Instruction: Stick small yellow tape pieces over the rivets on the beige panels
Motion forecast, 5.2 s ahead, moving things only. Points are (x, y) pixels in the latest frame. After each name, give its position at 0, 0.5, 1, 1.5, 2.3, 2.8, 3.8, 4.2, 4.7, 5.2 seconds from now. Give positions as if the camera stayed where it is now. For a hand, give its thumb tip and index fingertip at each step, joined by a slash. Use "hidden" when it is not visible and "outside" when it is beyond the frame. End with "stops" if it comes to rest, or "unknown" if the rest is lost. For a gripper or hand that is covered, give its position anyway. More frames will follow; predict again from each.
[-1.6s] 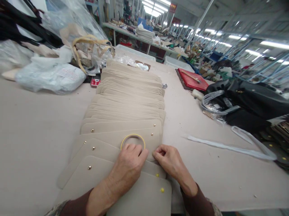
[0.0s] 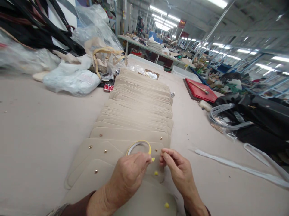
yellow tape roll: (139, 153) (139, 154) (139, 158) (138, 154) (138, 155) (138, 154) (129, 140) (144, 149) (143, 161) (142, 159)
small yellow tape piece: (153, 160) (152, 162) (154, 166) (156, 149) (155, 149) (153, 147) (162, 181) stops
beige riveted panel: (123, 148) (123, 148) (123, 148) (123, 148) (123, 148) (123, 148) (121, 160) hidden hidden hidden
beige riveted panel: (131, 135) (131, 135) (131, 135) (131, 135) (131, 135) (131, 135) (129, 138) (130, 147) (127, 151) (127, 151)
left hand: (148, 162)/(150, 164) (148, 166)/(151, 169) (152, 173)/(155, 179) (146, 165)/(147, 170) (147, 169)/(147, 170) (146, 168)/(146, 170) (141, 144)/(141, 145) (149, 162)/(151, 166) (152, 173)/(159, 158) (153, 170)/(153, 178)
right hand: (164, 154)/(160, 152) (155, 164)/(152, 169) (157, 165)/(156, 171) (158, 151)/(157, 155) (160, 152)/(159, 152) (155, 148)/(155, 151) (157, 149)/(155, 149) (164, 147)/(159, 146) (160, 172)/(155, 171) (160, 170)/(156, 172)

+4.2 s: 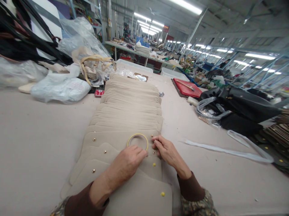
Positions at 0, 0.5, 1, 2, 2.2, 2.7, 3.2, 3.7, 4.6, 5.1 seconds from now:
yellow tape roll: (137, 145) (136, 153) (135, 153) (135, 150) (135, 150) (134, 150) (134, 149) (138, 155) (134, 148) (134, 149)
small yellow tape piece: hidden (147, 156) (149, 157) (155, 155) (155, 156) (153, 153) hidden hidden (152, 164) (152, 164)
small yellow tape piece: hidden hidden hidden hidden hidden hidden hidden (148, 160) (151, 143) (150, 143)
beige riveted panel: (124, 145) (121, 146) (121, 146) (121, 146) (121, 146) (121, 146) (121, 150) stops
left hand: (142, 156)/(145, 159) (144, 163)/(149, 149) (145, 161)/(146, 167) (143, 161)/(143, 162) (142, 161)/(144, 162) (141, 160)/(143, 162) (142, 157)/(146, 158) (148, 164)/(152, 153) (142, 157)/(143, 160) (142, 158)/(143, 161)
right hand: (155, 141)/(151, 141) (151, 161)/(147, 160) (152, 160)/(149, 162) (155, 154)/(156, 149) (157, 156)/(157, 160) (154, 152)/(153, 155) (154, 162)/(153, 167) (153, 163)/(147, 166) (153, 143)/(152, 145) (153, 143)/(155, 142)

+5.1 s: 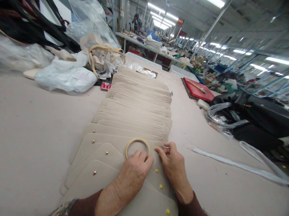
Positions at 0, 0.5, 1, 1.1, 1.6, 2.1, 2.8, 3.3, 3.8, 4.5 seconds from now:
yellow tape roll: (138, 151) (138, 151) (130, 137) (129, 137) (140, 152) (140, 157) (137, 152) (135, 155) stops
small yellow tape piece: hidden hidden hidden hidden hidden (151, 162) (158, 149) (156, 162) (152, 163) (152, 162)
beige riveted panel: (130, 131) (130, 131) (129, 132) (130, 134) (125, 141) (125, 141) (125, 141) (118, 162) hidden hidden
left hand: (146, 163)/(147, 166) (146, 162)/(148, 166) (140, 143)/(141, 142) (140, 144)/(141, 144) (146, 162)/(155, 158) (150, 168)/(155, 159) (147, 161)/(147, 166) (145, 166)/(146, 169) stops
right hand: (160, 149)/(161, 147) (158, 148)/(157, 150) (159, 141)/(157, 141) (160, 141)/(158, 142) (162, 150)/(158, 146) (157, 167)/(152, 171) (161, 150)/(158, 152) (156, 160)/(156, 163) (154, 164)/(153, 167) (153, 163)/(153, 168)

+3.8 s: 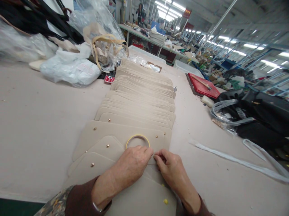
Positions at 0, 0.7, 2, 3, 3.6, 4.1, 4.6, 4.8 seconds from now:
yellow tape roll: (138, 148) (138, 146) (145, 148) (137, 144) (140, 142) (148, 152) (148, 150) (152, 150)
small yellow tape piece: (154, 155) (154, 155) (154, 162) (154, 162) hidden hidden hidden hidden
small yellow tape piece: hidden hidden (158, 148) (154, 140) hidden hidden hidden hidden
small yellow tape piece: hidden hidden hidden hidden hidden (158, 155) (161, 157) (167, 151)
beige riveted panel: (126, 132) (126, 132) (126, 132) (118, 146) hidden hidden hidden hidden
left hand: (147, 158)/(148, 161) (147, 157)/(148, 160) (153, 157)/(154, 162) (144, 153)/(147, 157) (149, 150)/(153, 149) (158, 162)/(161, 149) (158, 160)/(158, 165) (159, 161)/(161, 166)
right hand: (157, 156)/(155, 159) (155, 155)/(155, 160) (159, 148)/(158, 153) (159, 145)/(155, 145) (157, 152)/(156, 156) (164, 161)/(157, 159) (162, 160)/(159, 163) (166, 151)/(165, 155)

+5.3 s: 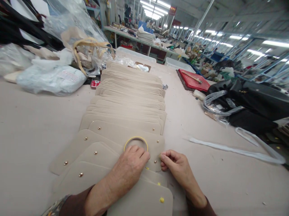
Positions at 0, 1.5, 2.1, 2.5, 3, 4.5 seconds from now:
yellow tape roll: (136, 149) (137, 147) (140, 152) (140, 150) (134, 143) (135, 148)
small yellow tape piece: (160, 156) (153, 161) (154, 169) (156, 175) (158, 184) (158, 184)
small yellow tape piece: hidden hidden (151, 157) (155, 155) (158, 142) (152, 157)
left hand: (144, 158)/(144, 162) (146, 156)/(150, 157) (149, 161)/(154, 156) (151, 155)/(150, 162) (142, 150)/(143, 156) (145, 155)/(151, 139)
right hand: (160, 155)/(160, 160) (155, 161)/(154, 168) (156, 160)/(151, 163) (158, 157)/(154, 160) (160, 143)/(159, 146) (156, 154)/(152, 150)

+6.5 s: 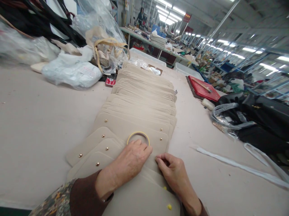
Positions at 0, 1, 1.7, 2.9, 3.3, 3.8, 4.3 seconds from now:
yellow tape roll: (138, 143) (141, 142) (148, 151) (141, 140) (139, 142) (140, 137) (147, 146)
small yellow tape piece: hidden hidden (160, 160) (160, 140) (160, 141) (160, 147) (160, 154)
left hand: (142, 154)/(146, 157) (149, 152)/(151, 155) (157, 162)/(160, 158) (148, 152)/(149, 155) (146, 151)/(147, 155) (149, 146)/(150, 150) (156, 153)/(164, 141)
right hand: (158, 158)/(156, 162) (157, 157)/(156, 163) (165, 163)/(159, 167) (161, 142)/(159, 142) (163, 145)/(160, 146) (158, 150)/(157, 155) (165, 148)/(163, 151)

